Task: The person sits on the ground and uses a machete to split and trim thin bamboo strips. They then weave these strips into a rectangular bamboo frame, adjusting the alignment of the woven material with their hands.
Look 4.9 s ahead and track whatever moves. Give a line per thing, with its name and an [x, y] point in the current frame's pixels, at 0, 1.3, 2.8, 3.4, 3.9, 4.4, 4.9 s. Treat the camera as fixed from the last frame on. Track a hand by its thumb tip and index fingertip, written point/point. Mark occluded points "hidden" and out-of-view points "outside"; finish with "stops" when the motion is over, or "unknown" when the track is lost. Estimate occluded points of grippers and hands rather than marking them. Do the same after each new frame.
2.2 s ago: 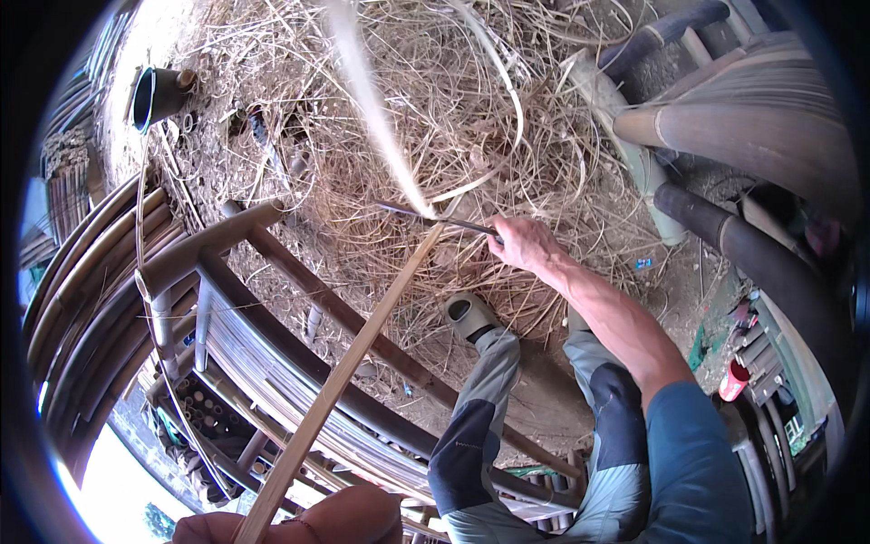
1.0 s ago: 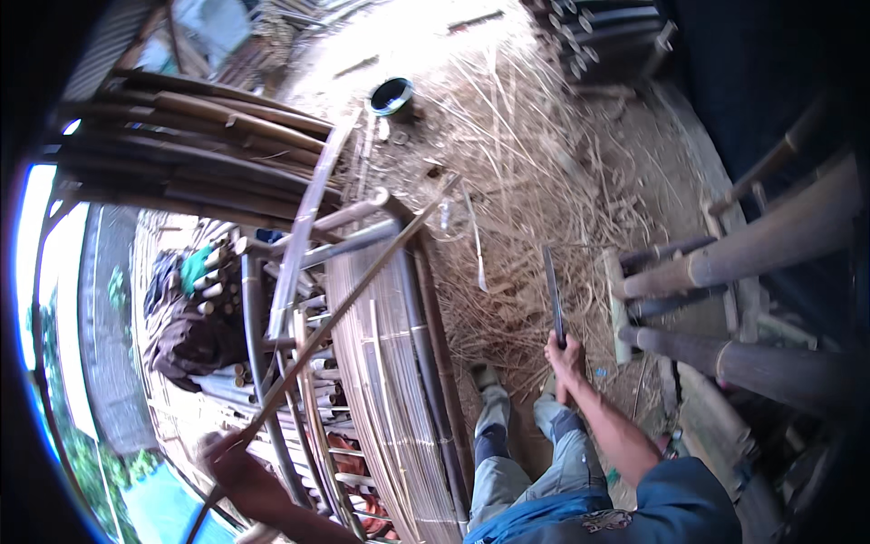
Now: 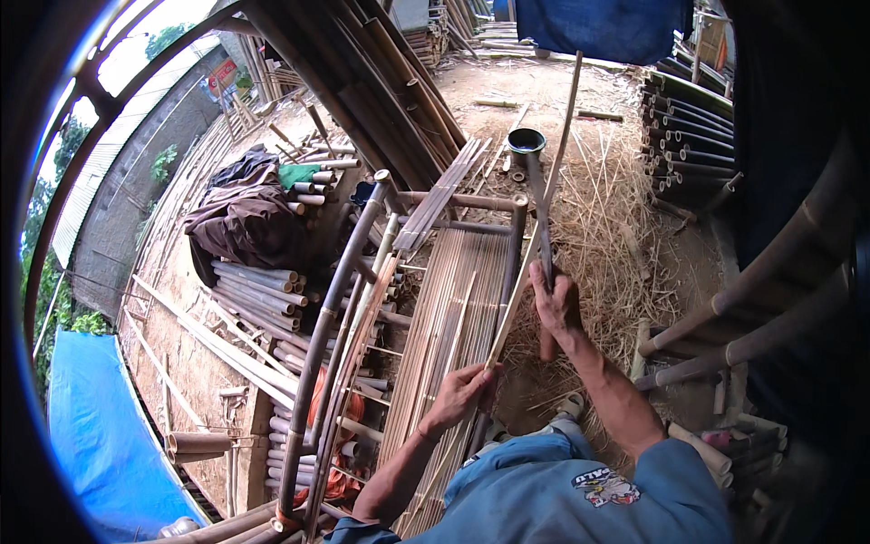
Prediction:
machete with wooden handle: [545, 252] [662, 135] [650, 174] [582, 221] [531, 268] [584, 176] [541, 262]
long thin bamboo strip: [514, 299] [520, 342] [486, 218] [507, 289] [524, 250] [554, 256] [544, 245]
left hand: [489, 372]/[502, 370] [457, 497]/[458, 486] [445, 407]/[445, 411] [529, 309]/[523, 302] [524, 304]/[519, 300] [516, 407]/[515, 394] [520, 367]/[522, 355]
right hand: [532, 269]/[533, 277] [658, 146]/[663, 165] [640, 166]/[641, 183] [560, 216]/[557, 230] [548, 278]/[563, 267] [590, 189]/[599, 197] [555, 277]/[571, 271]

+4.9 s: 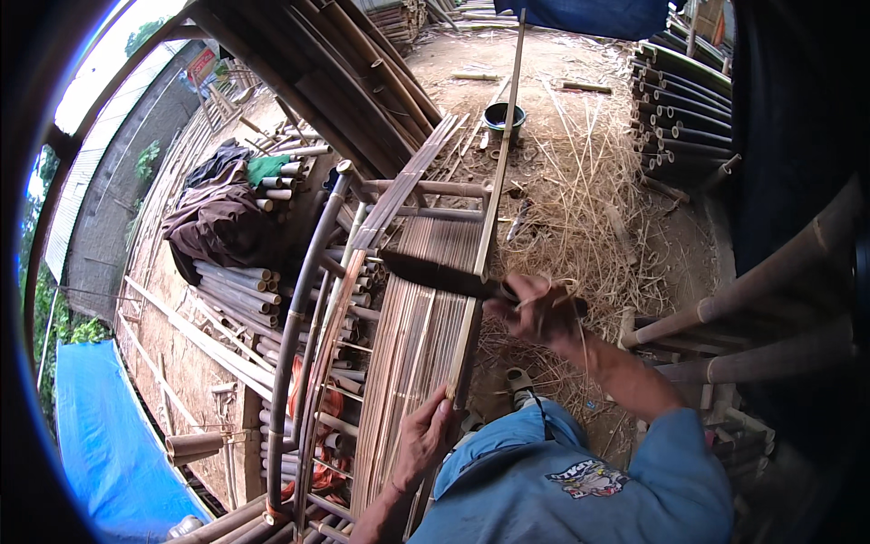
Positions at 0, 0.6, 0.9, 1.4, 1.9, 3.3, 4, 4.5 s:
machete with wooden handle: [476, 286] [536, 208] [461, 307] [567, 132] [470, 297] [514, 319] [371, 294] [386, 268]
long thin bamboo strip: [480, 265] [501, 287] [472, 273] [530, 287] [465, 273] hidden [320, 393] [345, 381]
left hand: [446, 406]/[454, 389] [468, 378]/[479, 353] [457, 327]/[464, 312] [460, 469]/[467, 450] [451, 366]/[449, 360] unknown
right hand: [489, 307]/[515, 293] [517, 216]/[517, 235] [482, 313]/[502, 291] [576, 156]/[583, 166] [492, 301]/[515, 289] [510, 335]/[523, 334] [362, 300]/[370, 302] [380, 272]/[387, 276]

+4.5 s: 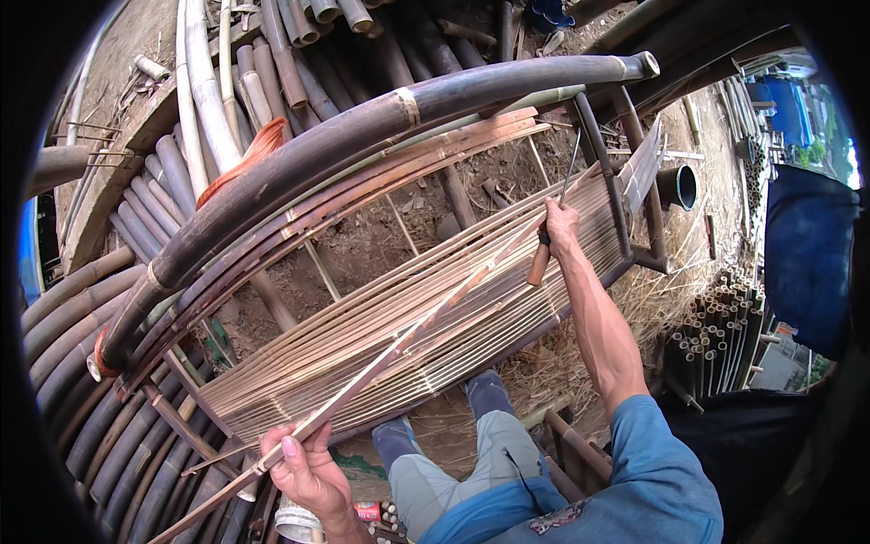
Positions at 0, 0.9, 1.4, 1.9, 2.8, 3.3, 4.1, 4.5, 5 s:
machete with wooden handle: [559, 204] [350, 278] [373, 259] [384, 248] [527, 263] [577, 184] [550, 339] [531, 416] [504, 465]
long thin bamboo strip: [397, 345] [285, 327] [288, 332] [313, 314] [387, 275] [404, 272] [335, 302] stops
left hand: [283, 441]/[286, 424] [229, 365]/[212, 371] [231, 364]/[213, 368] unknown
right hand: [547, 195]/[544, 208] [368, 282]/[356, 273] [387, 277]/[381, 269] [394, 271]/[390, 261] [519, 279]/[530, 254] [581, 197]/[582, 197] [552, 362]/[553, 334] [530, 431]/[541, 407] [496, 489]/[505, 479]

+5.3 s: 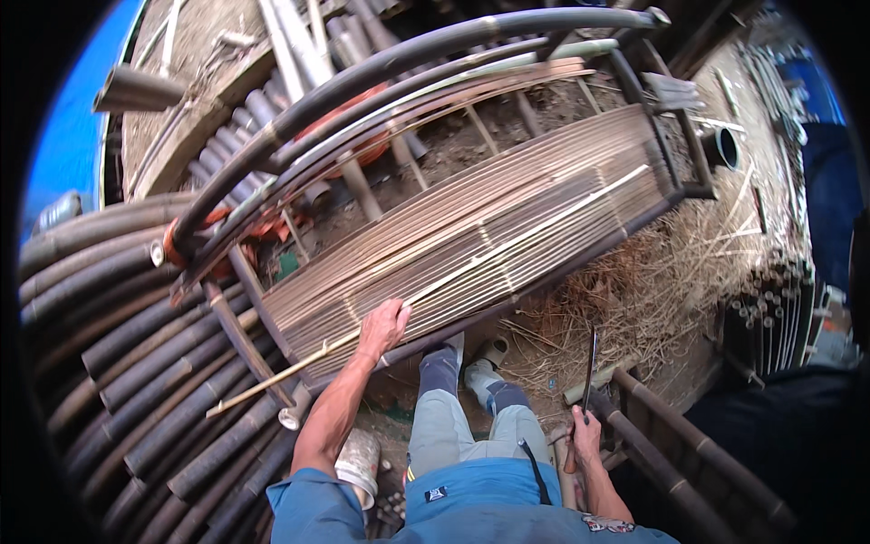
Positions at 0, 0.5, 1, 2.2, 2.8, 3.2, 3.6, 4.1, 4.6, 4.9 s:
machete with wooden handle: [587, 392] [702, 378] [760, 425] [777, 387] [782, 383] [804, 410] [791, 408] [728, 438] [786, 425] [779, 417]
long thin bamboo strip: [462, 271] [678, 381] [738, 386] [728, 386] [728, 370] [700, 391] [741, 406] [749, 428] [738, 421] [730, 386]
left hand: [407, 309]/[402, 308] [536, 476]/[527, 471] [663, 443]/[659, 421] [591, 472]/[597, 451] [546, 482]/[555, 474] [465, 488]/[453, 482] [688, 455]/[687, 435] [717, 462]/[715, 440] [626, 495]/[622, 478] [565, 488]/[565, 459]
right hand: [571, 412]/[573, 410] [691, 381]/[676, 369] [746, 450]/[748, 433] [772, 403]/[751, 405] [776, 402]/[765, 401] [806, 415]/[793, 413] [782, 426]/[768, 419] [732, 452]/[728, 438] [779, 441]/[761, 437] [772, 435]/[761, 427]

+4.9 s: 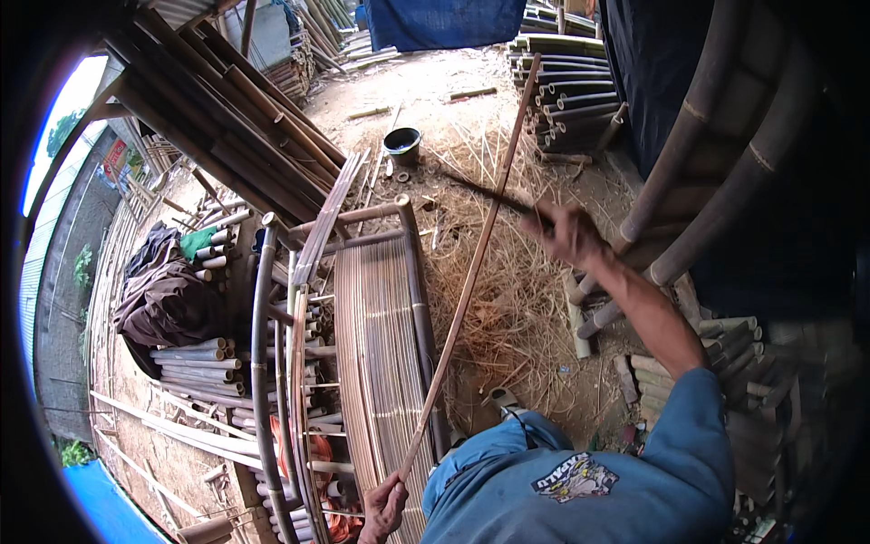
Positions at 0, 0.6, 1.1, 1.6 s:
machete with wooden handle: [517, 207] [606, 113] [517, 272] [474, 269]
long thin bamboo strip: [466, 292] [501, 287] [253, 266] [381, 364]
left hand: [400, 484]/[407, 471] [401, 508]/[413, 508] [325, 375]/[327, 370] [430, 365]/[415, 349]
right hand: [526, 223]/[539, 222] [606, 112]/[613, 121] [501, 276]/[497, 284] [447, 264]/[450, 278]

